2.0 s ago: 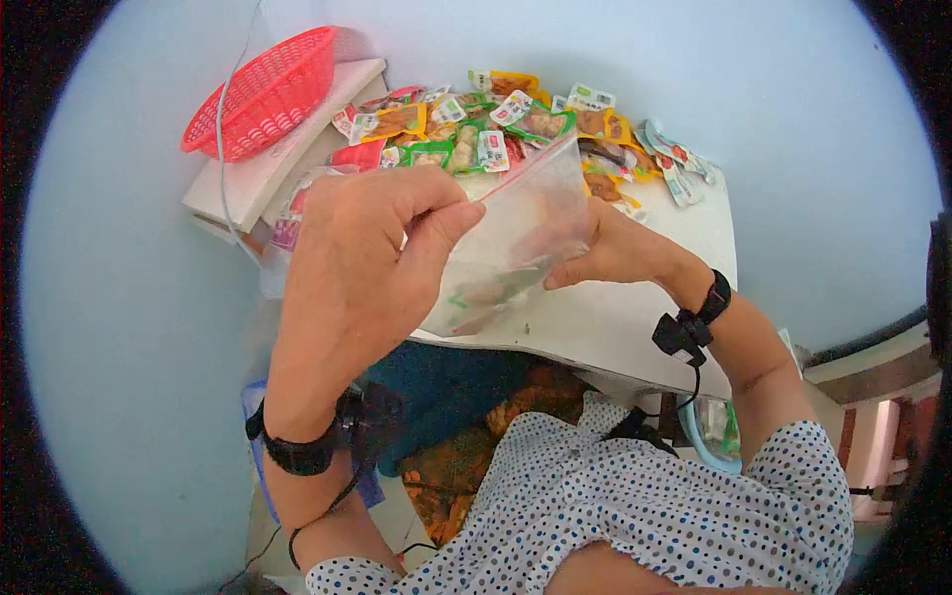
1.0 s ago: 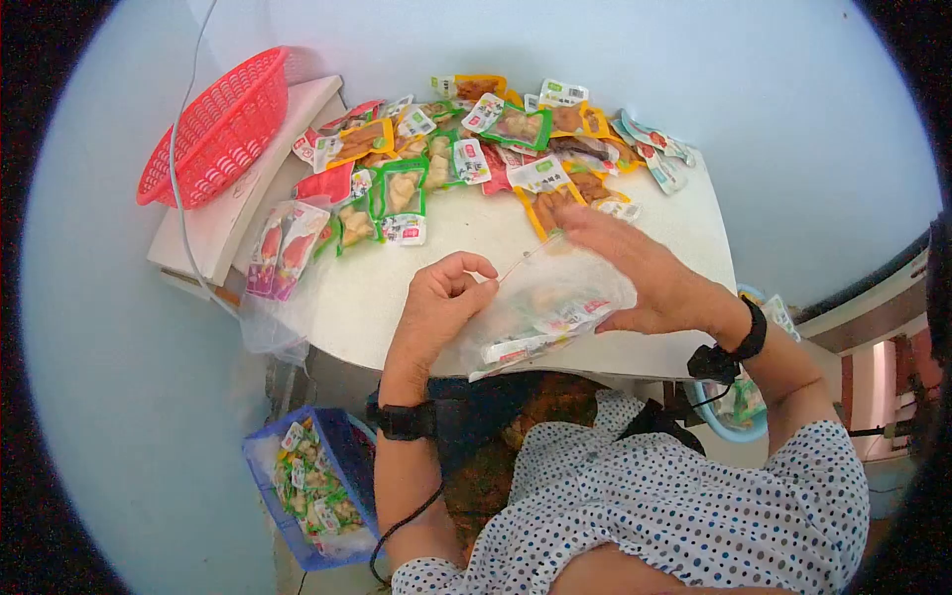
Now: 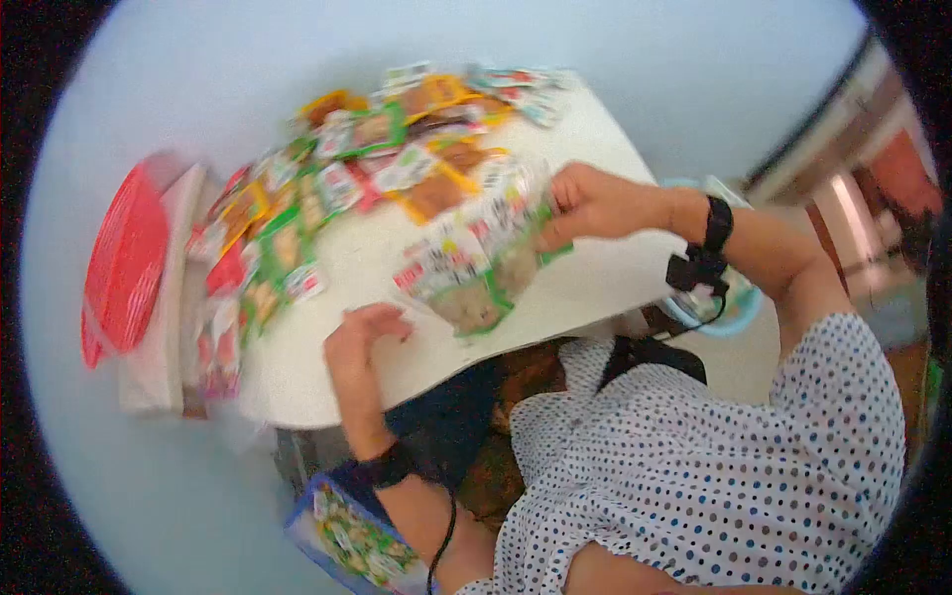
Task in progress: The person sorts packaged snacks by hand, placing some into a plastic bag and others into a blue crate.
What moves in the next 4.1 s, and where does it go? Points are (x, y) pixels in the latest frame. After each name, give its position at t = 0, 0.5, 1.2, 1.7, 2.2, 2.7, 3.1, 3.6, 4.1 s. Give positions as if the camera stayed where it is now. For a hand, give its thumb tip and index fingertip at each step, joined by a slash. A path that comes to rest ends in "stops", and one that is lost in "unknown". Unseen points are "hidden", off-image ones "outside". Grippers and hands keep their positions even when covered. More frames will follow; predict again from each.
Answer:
clear zip bag of green snack packets: (479, 256) (750, 182) (702, 288) (703, 287) (705, 294) (715, 288) (701, 276) stops
left hand: (361, 311)/(389, 318) (369, 334)/(402, 344) (359, 327)/(395, 341) (356, 322)/(392, 337) (355, 321)/(388, 337) (374, 315)/(404, 330) (373, 315)/(406, 329) (298, 383)/(329, 374) (322, 453)/(345, 450)
right hand: (540, 251)/(547, 248) (764, 199)/(752, 189) (720, 298)/(711, 300) (712, 299)/(726, 309) (696, 281)/(705, 285) (713, 247)/(719, 255) (687, 175)/(673, 195) (378, 410)/(349, 400) (361, 404)/(291, 385)

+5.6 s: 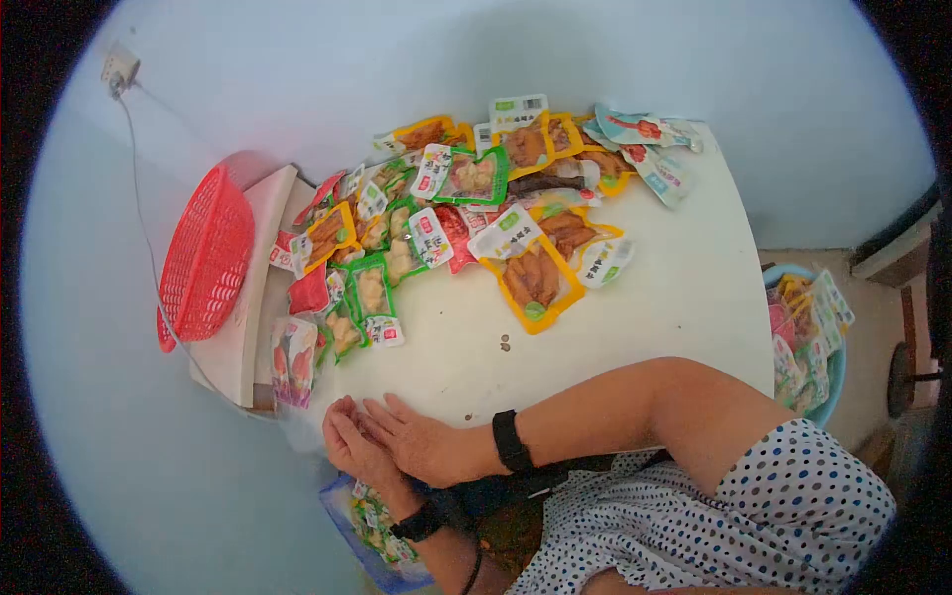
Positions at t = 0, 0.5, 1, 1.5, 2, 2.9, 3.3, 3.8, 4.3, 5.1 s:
clear zip bag with red seal: hidden hidden hidden (400, 557) (400, 557) (402, 551) (406, 550) (402, 555) (366, 573) (330, 561)
left hand: (331, 416)/(342, 403) (336, 417)/(348, 406) (344, 477)/(347, 467) (388, 556)/(390, 553) (414, 548)/(416, 544) (417, 537)/(406, 544) (415, 549)/(413, 548) (390, 558)/(389, 558) (340, 582)/(333, 579) (315, 591)/(302, 586)
right hand: (409, 467)/(378, 431) (409, 466)/(379, 432) (404, 460)/(372, 436) (403, 465)/(356, 451) (411, 462)/(352, 451) (413, 463)/(353, 448) (412, 463)/(352, 448) (412, 462)/(351, 449) (414, 458)/(356, 446) (392, 518)/(383, 494)

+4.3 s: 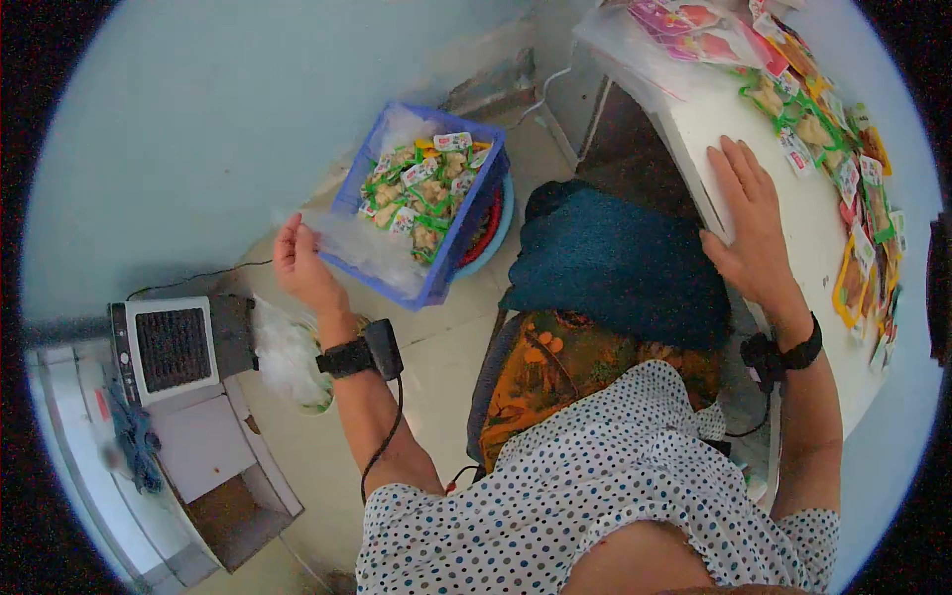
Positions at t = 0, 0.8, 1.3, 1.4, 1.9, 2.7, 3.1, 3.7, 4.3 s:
clear zip bag with red seal: (364, 253) (775, 244) (819, 199) (825, 197) (826, 243) (797, 233) (762, 235) (748, 239) (746, 233)
left hand: (304, 229)/(298, 216) (575, 232)/(570, 170) (555, 169)/(537, 124) (589, 160)/(571, 120) (701, 168)/(698, 145) (665, 183)/(664, 159) (662, 199)/(649, 163) (676, 219)/(667, 189) (668, 212)/(663, 188)
right hand: (720, 234)/(718, 152) (749, 274)/(716, 228) (856, 190)/(836, 189) (860, 174)/(842, 174) (841, 206)/(819, 192) (830, 171)/(822, 174) (833, 161)/(825, 164) (826, 194)/(827, 204) (836, 189)/(831, 198)

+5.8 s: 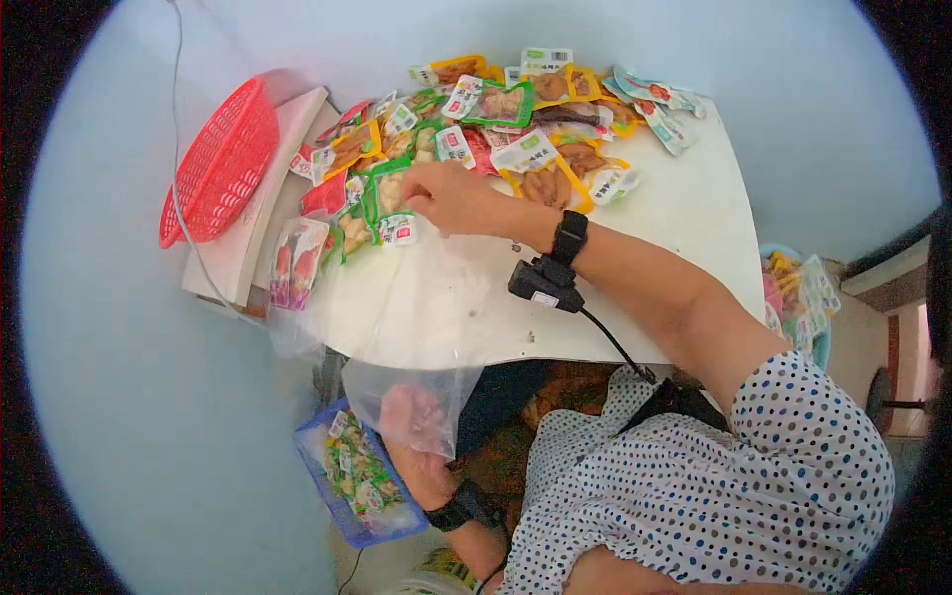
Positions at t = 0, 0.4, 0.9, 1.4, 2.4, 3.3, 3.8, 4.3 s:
clear zip bag with red seal: (419, 330) (394, 338) (255, 383) (335, 318) (372, 286) (379, 280) (376, 277) (381, 287)
yellow snack packet with white top: (540, 174) (540, 174) (540, 174) (540, 174) (540, 174) (544, 201) (559, 223) (562, 236)
left hand: (400, 397)/(402, 388) (350, 416)/(349, 408) (248, 463)/(231, 448) (398, 302)/(389, 295) (445, 278)/(440, 270) (446, 277)/(441, 268) (446, 276)/(442, 269) (445, 289)/(436, 279)
right hand: (410, 200)/(412, 198) (399, 187)/(404, 186) (382, 171)/(389, 169) (403, 251)/(376, 228) (466, 115)/(473, 106) (548, 205)/(507, 156) (543, 183)/(552, 169) (563, 199)/(537, 189)

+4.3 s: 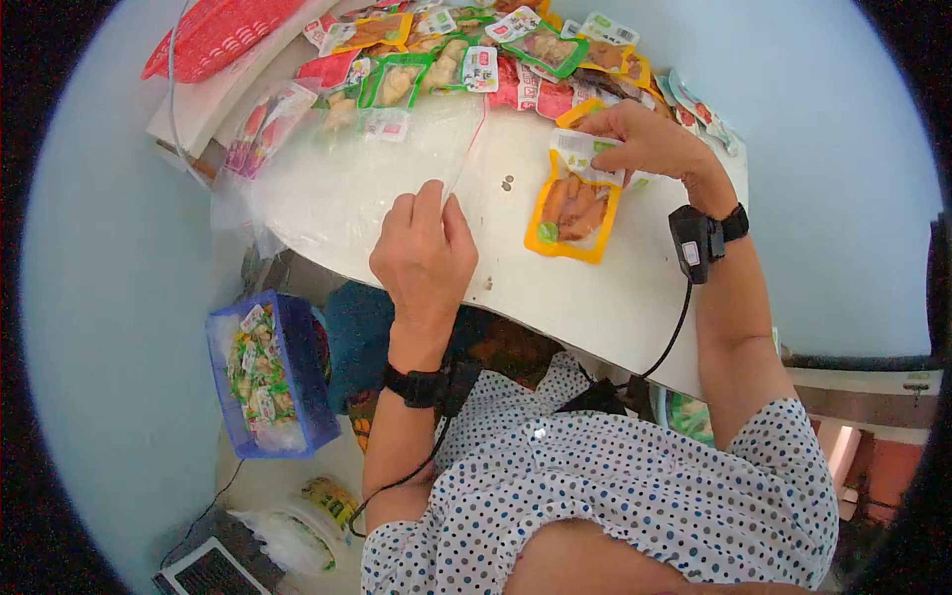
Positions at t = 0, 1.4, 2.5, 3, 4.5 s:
clear zip bag with red seal: (372, 176) (388, 173) (407, 194) (413, 180) (406, 182)
yellow snack packet with white top: (577, 196) (445, 176) (405, 226) (395, 221) (395, 221)
left hand: (443, 202)/(440, 188) (499, 179)/(494, 154) (518, 215)/(521, 188) (505, 212)/(506, 191) (506, 211)/(502, 191)
right hand: (598, 161)/(571, 142) (502, 179)/(456, 139) (487, 231)/(453, 169) (633, 134)/(641, 121) (625, 128)/(627, 120)

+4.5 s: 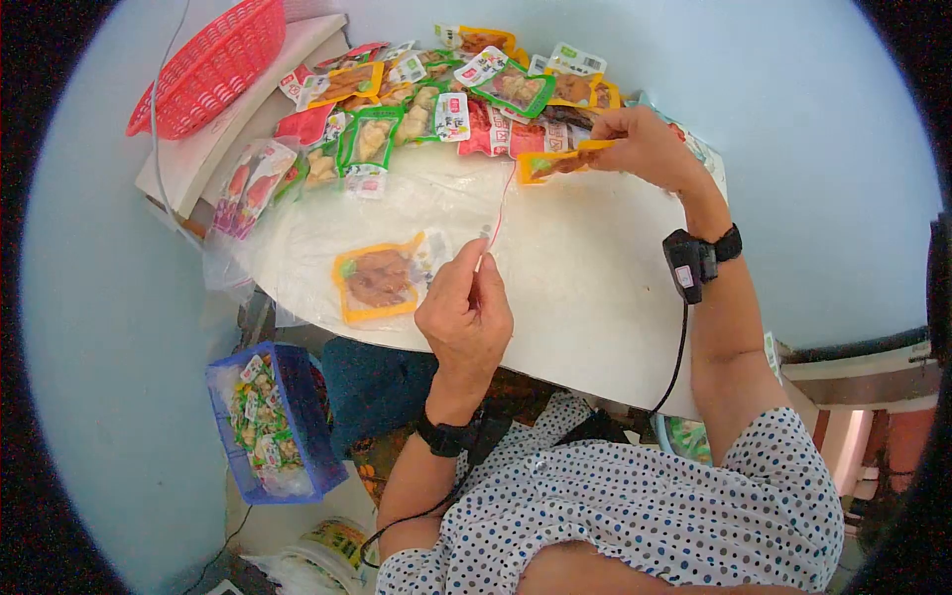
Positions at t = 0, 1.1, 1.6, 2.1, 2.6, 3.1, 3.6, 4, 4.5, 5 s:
clear zip bag with red seal: (390, 241) (380, 252) (370, 248) (371, 248) (383, 248) (379, 254) (381, 265) (378, 269) (386, 283) (387, 276)
yellow snack packet with white top: (390, 277) (390, 277) (390, 277) (390, 277) (390, 277) (390, 277) (359, 286) (357, 289) (345, 294) (346, 294)
yellow snack packet with white top: (573, 158) (486, 241) (489, 229) (440, 247) (394, 271) (384, 279) (362, 296) (361, 298) (335, 303) (333, 303)
left hand: (486, 260)/(480, 242) (483, 258)/(475, 232) (489, 254)/(478, 225) (489, 246)/(476, 211) (508, 272)/(507, 244) (504, 278)/(500, 254) (509, 284)/(506, 254) (505, 293)/(495, 258) (409, 242)/(391, 204) (402, 215)/(396, 198)
right hand: (597, 162)/(599, 154) (521, 207)/(489, 202) (532, 198)/(503, 174) (530, 206)/(473, 192) (464, 263)/(441, 203) (460, 266)/(437, 234) (457, 305)/(422, 252) (454, 281)/(429, 238) (443, 277)/(420, 248) (447, 279)/(420, 251)

